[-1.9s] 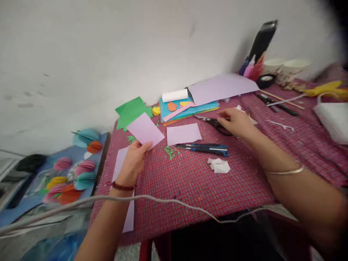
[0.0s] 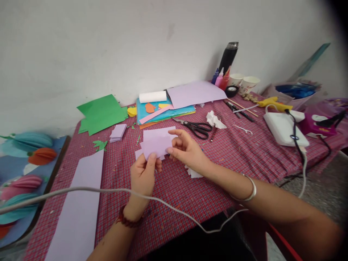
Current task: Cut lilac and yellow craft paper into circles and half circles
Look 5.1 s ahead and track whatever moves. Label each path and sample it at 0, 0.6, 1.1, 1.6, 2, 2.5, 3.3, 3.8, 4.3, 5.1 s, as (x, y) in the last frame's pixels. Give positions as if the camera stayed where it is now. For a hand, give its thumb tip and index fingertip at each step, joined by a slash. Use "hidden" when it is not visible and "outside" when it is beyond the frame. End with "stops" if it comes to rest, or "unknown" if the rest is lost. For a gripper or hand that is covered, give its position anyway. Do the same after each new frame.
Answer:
small lilac paper piece: (155, 147) (134, 142) (184, 135) (175, 147) (173, 148) (176, 144) (177, 144) (170, 153) (174, 151) (168, 159)
small lilac paper piece: (140, 155) (140, 155) (153, 153) (149, 149) (154, 159) (150, 146) (151, 148) (154, 149) (147, 149) hidden
left hand: (154, 154)/(159, 160) (144, 149)/(149, 152) (155, 161)/(145, 139) (145, 149)/(142, 144) (146, 150)/(140, 142) (152, 151)/(150, 145) (148, 150)/(147, 153) (158, 152)/(159, 153) (146, 152)/(145, 152) (166, 160)/(165, 153)
right hand: (166, 151)/(168, 140) (177, 139)/(173, 132) (177, 132)/(174, 133) (170, 145)/(165, 145) (166, 148)/(163, 151) (169, 146)/(166, 151) (170, 145)/(165, 144) (164, 153)/(165, 159) (172, 151)/(174, 152) (169, 154)/(171, 158)

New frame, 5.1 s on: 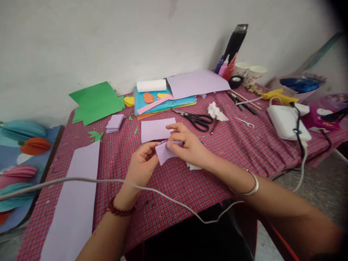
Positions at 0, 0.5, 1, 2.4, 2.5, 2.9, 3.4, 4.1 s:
small lilac paper piece: (167, 151) (167, 150) (166, 150) (167, 127) (165, 125) (149, 107) (146, 133) (154, 148)
blue and black utility knife: (174, 146) (174, 146) (174, 146) (174, 146) (174, 146) (168, 137) (195, 133) (195, 133)
left hand: (164, 152)/(164, 145) (157, 145)/(163, 143) (158, 149)/(160, 151) (155, 140)/(166, 129) (159, 138)/(168, 133) (147, 107)/(149, 110) (144, 138)/(146, 136) (155, 147)/(142, 139)
right hand: (168, 145)/(170, 149) (168, 143)/(173, 147) (167, 141)/(172, 144) (184, 122)/(180, 125) (180, 131)/(177, 132) (179, 140)/(173, 136) (166, 142)/(162, 126) (159, 150)/(167, 158)

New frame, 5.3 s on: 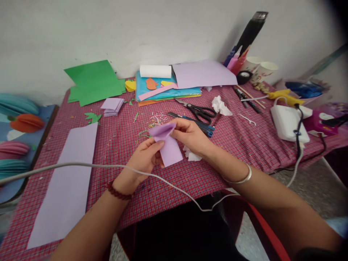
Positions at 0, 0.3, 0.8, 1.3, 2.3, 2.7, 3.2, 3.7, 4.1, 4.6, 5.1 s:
small lilac paper piece: (167, 142) (164, 147) (167, 136) (165, 137) (164, 134) (162, 136) (160, 132) (158, 132) (165, 141) (166, 139) (161, 133)
left hand: (166, 141)/(166, 143) (163, 138)/(163, 138) (156, 132)/(165, 143) (165, 141)/(163, 143) (165, 144)/(158, 148) (164, 146)/(158, 151) (162, 142)/(149, 134) (161, 139)/(161, 137) (164, 146)/(158, 154) (165, 146)/(161, 151) (168, 145)/(162, 154)
right hand: (168, 132)/(166, 133) (170, 134)/(164, 141) (178, 126)/(167, 128) (172, 129)/(163, 120) (169, 131)/(163, 120) (168, 134)/(161, 122) (161, 135)/(165, 139) (161, 137)/(169, 142) (166, 140)/(171, 140) (169, 135)/(174, 137) (165, 129)/(176, 136)

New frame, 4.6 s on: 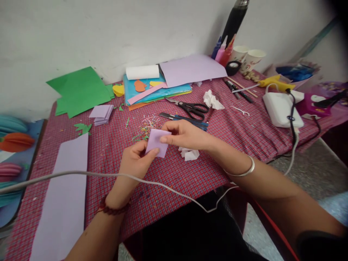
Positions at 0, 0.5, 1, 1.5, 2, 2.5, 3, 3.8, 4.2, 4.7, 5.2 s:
small lilac paper piece: (158, 142) (153, 137) (129, 132) (122, 130) (109, 128) (111, 129) (117, 127) (127, 129) (125, 130) (131, 136) hidden
black scissors: (190, 108) (190, 108) (186, 105) (184, 104) (161, 137) (158, 140) (157, 137) (158, 135) (170, 117) (187, 106) (184, 112)
left hand: (158, 150)/(155, 154) (161, 148)/(157, 158) (129, 136)/(128, 133) (118, 136)/(119, 133) (108, 137)/(110, 133) (109, 136)/(110, 134) (126, 136)/(121, 134) (136, 137)/(131, 133) (129, 136)/(127, 134) (118, 133)/(123, 137) unknown
right hand: (159, 139)/(165, 139) (156, 132)/(169, 138) (187, 109)/(185, 104) (187, 110)/(184, 100) (176, 148)/(155, 133) (172, 146)/(153, 138) (171, 140)/(155, 144) (166, 135)/(157, 142) (171, 125)/(163, 114) (191, 111)/(186, 105) (194, 114)/(185, 110)

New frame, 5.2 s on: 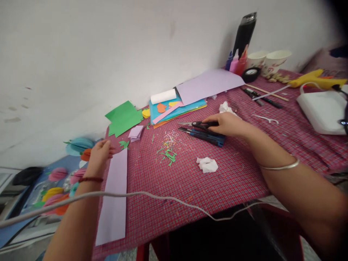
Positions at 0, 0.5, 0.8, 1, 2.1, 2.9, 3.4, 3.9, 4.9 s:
long lilac paper strip: (114, 194) (114, 194) (115, 186) (114, 185) (167, 200) (171, 205) (174, 198) (174, 204) (172, 197)
right hand: (210, 127)/(202, 124) (209, 118)/(204, 114) (198, 128)/(193, 128) (193, 150)/(187, 147) (229, 155)/(221, 145) (212, 178)/(205, 161) (214, 180)/(208, 158) (210, 191)/(202, 169) (215, 196)/(207, 174)

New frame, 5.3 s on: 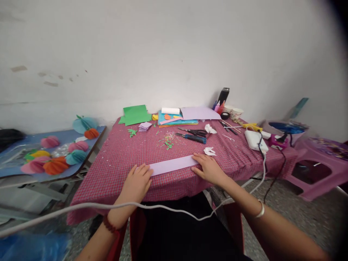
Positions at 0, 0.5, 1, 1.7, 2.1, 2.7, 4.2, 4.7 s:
long lilac paper strip: (169, 165) (168, 166) (178, 160) (205, 167) (183, 153) (194, 189) (195, 173) (196, 175)
left hand: (148, 178)/(153, 172) (141, 171)/(148, 172) (138, 154)/(137, 156) (165, 155)/(158, 154) (151, 142)/(156, 141) (191, 162)/(191, 173) (191, 168)/(193, 176) (190, 166)/(187, 173)
right hand: (192, 168)/(192, 157) (200, 160)/(196, 164) (233, 145)/(229, 144) (259, 147)/(254, 151) (227, 142)/(230, 142) (218, 146)/(216, 146) (201, 163)/(199, 163) (201, 164)/(200, 168)

